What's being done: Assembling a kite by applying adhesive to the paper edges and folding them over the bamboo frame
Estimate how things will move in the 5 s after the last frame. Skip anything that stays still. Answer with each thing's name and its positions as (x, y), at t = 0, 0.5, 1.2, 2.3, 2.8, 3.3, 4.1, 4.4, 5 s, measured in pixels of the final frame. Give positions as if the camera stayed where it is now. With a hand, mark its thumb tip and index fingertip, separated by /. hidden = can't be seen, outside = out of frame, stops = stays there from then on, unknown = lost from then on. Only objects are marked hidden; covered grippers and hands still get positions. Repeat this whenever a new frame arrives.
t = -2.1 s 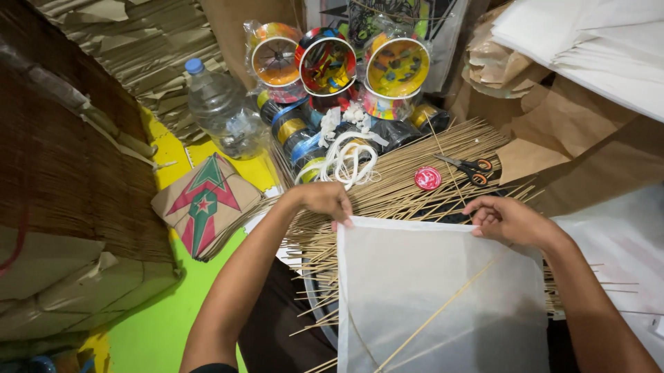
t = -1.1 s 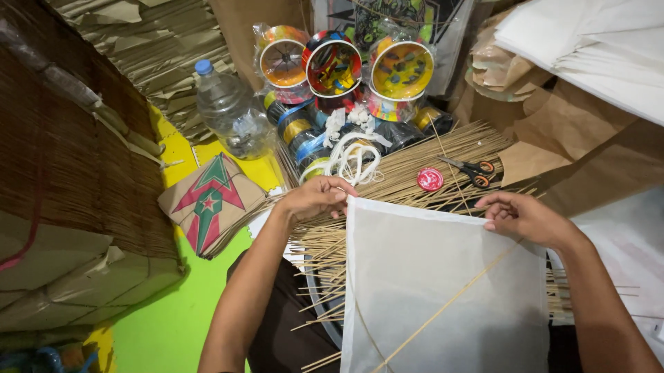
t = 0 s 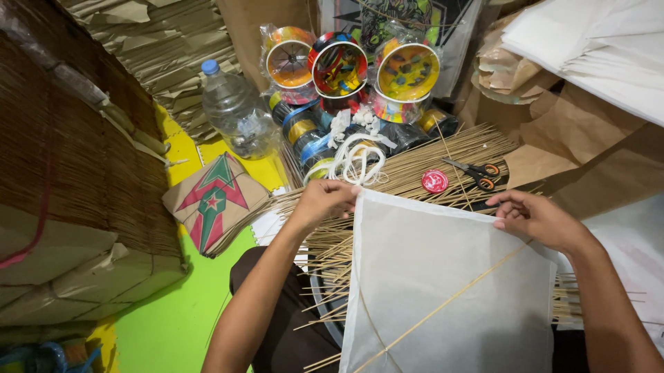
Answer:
white paper kite with bamboo frame: (449, 293) (447, 294) (430, 304) (419, 304) (417, 303) (424, 302) (411, 297) stops
left hand: (357, 191)/(359, 196) (348, 178)/(355, 191) (445, 224)/(441, 223) (432, 224)/(430, 220) (428, 223)/(427, 221) (411, 217)/(408, 216) (388, 212)/(389, 207) stops
right hand: (499, 226)/(488, 208) (497, 226)/(485, 209) (473, 234)/(462, 213) (515, 237)/(501, 215) (522, 233)/(505, 217) (527, 229)/(517, 213) (535, 210)/(526, 196) (508, 197)/(502, 204) (503, 189)/(503, 204)

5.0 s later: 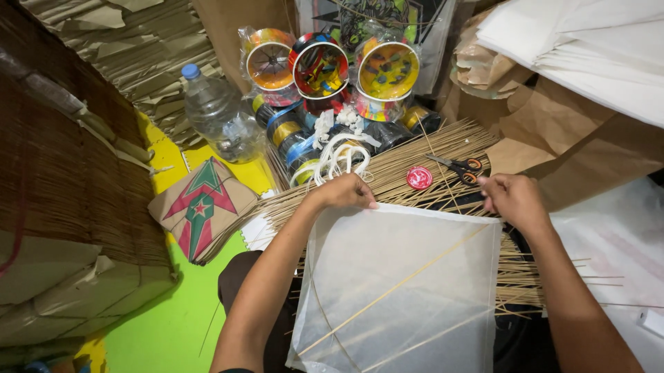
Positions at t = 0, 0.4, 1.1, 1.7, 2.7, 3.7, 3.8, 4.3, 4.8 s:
white paper kite with bamboo frame: (396, 290) (397, 290) (397, 291) (410, 289) (400, 295) (400, 297) (400, 297) (394, 299) (392, 298)
left hand: (373, 210)/(373, 206) (373, 208)/(373, 205) (373, 208)/(376, 205) (344, 203)/(347, 199) (381, 216)/(384, 215) (411, 221)/(413, 218) (414, 223)/(417, 218) (408, 218)/(408, 216) (403, 219)/(405, 216)
right hand: (482, 182)/(483, 197) (488, 191)/(482, 191) (465, 210)/(458, 190) (491, 217)/(477, 199) (461, 209)/(453, 187) (430, 223)/(420, 204) (430, 223)/(419, 206) (447, 224)/(435, 205) (475, 216)/(461, 202)

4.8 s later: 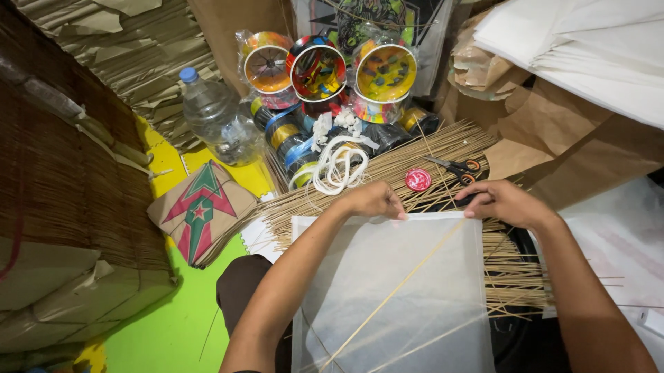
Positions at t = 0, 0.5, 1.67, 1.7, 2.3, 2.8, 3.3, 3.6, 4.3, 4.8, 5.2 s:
white paper kite with bamboo frame: (390, 298) (388, 297) (413, 298) (414, 298) (410, 290) (395, 251) (386, 231) (385, 204) (403, 200) (407, 242) (409, 268)
left hand: (400, 219)/(402, 217) (408, 218)/(410, 214) (353, 219)/(353, 217) (350, 218)/(348, 217) (315, 209)/(314, 214) (283, 204)/(285, 205) (262, 202)/(264, 204) (253, 203)/(259, 205) (282, 255)/(288, 243) (323, 206)/(328, 210) (323, 189)/(325, 192)
right hand: (471, 215)/(458, 201) (478, 213)/(463, 198) (503, 216)/(492, 200) (504, 216)/(493, 201) (505, 203)/(490, 189) (475, 203)/(466, 191) (517, 216)/(490, 197) (556, 215)/(508, 201) (485, 222)/(477, 209) (494, 239)/(480, 224) (491, 266)/(478, 254)

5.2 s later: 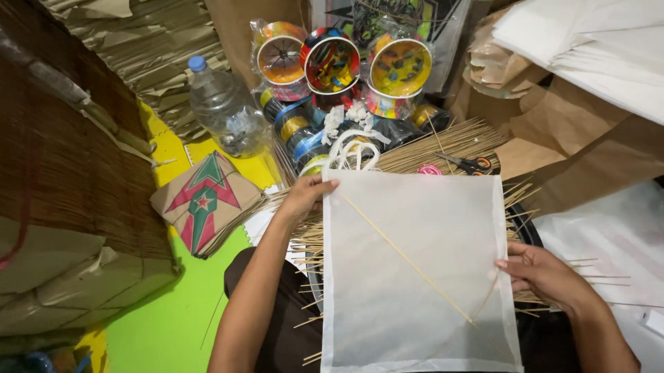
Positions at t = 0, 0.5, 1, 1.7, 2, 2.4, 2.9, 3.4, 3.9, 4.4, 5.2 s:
white paper kite with bamboo frame: (417, 266) (417, 276) stops
small round red adhesive tub: (428, 170) (428, 170) (428, 170) (428, 170) (425, 178) (427, 181) (423, 181) (423, 186) (424, 191) (424, 190) (418, 193)
left hand: (335, 184)/(337, 186) (341, 179)/(334, 189) (368, 174)/(363, 168) (419, 203)/(426, 187) (431, 211)/(428, 175) (413, 198)/(415, 188) (406, 204)/(416, 159) (417, 195)/(421, 169) (416, 203)/(417, 178) (419, 197)/(417, 182) (418, 206)/(423, 176)
right hand: (500, 267)/(487, 254) (515, 265)/(525, 276) (476, 198)/(474, 211) (443, 204)/(428, 191) (433, 206)/(428, 175) (434, 192)/(441, 164) (424, 197)/(442, 169) (422, 199)/(426, 190) (428, 204)/(423, 189) (430, 203)/(423, 198) (431, 203)/(429, 199)

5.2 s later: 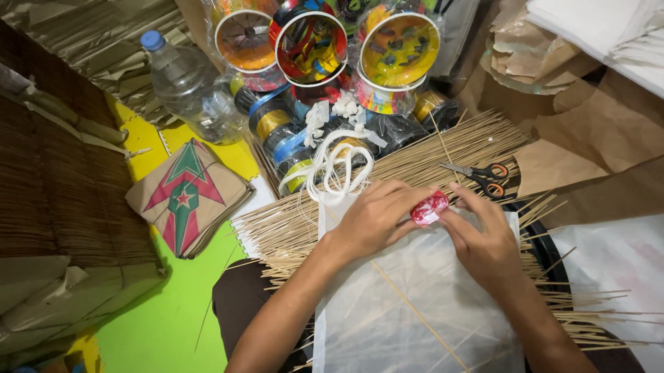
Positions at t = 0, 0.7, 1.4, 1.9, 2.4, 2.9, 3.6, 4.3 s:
small round red adhesive tub: (428, 208) (430, 202) (407, 187) (390, 175) stops
left hand: (428, 223)/(435, 188) (432, 215)/(431, 184) (417, 208)/(404, 168) (394, 190)/(378, 154) (406, 264)/(405, 218) (395, 273)/(391, 219) (357, 220)/(358, 199) (457, 265)/(464, 215)
right hand: (442, 215)/(440, 211) (435, 218)/(430, 207) (471, 220)/(462, 201) (449, 228)/(449, 203) (436, 239)/(432, 205) (442, 239)/(442, 204) (530, 227)/(534, 199) (513, 235)/(517, 212)

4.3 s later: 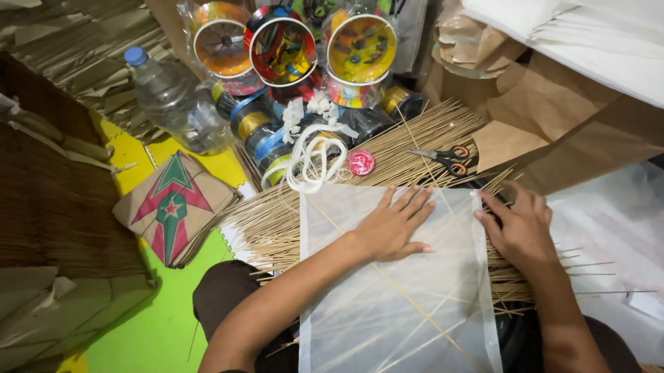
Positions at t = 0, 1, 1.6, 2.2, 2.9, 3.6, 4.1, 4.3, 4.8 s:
small round red adhesive tub: (360, 163) (360, 163) (360, 163) (360, 163) (360, 164) (356, 177) (357, 180) (359, 183) (365, 187)
left hand: (429, 248)/(431, 201) (427, 249)/(430, 203) (427, 249)/(429, 203) (425, 249)/(427, 203) (361, 194)/(362, 168) (359, 188)/(359, 155) (362, 197)/(362, 160) (365, 202)/(362, 162) (366, 206)/(367, 170)
right hand: (479, 216)/(481, 195) (461, 216)/(463, 193) (477, 209)/(486, 190) (467, 210)/(474, 194) (382, 186)/(382, 163) (361, 191)/(358, 179) (367, 191)/(359, 184) (369, 194)/(364, 188) (400, 195)/(403, 177)

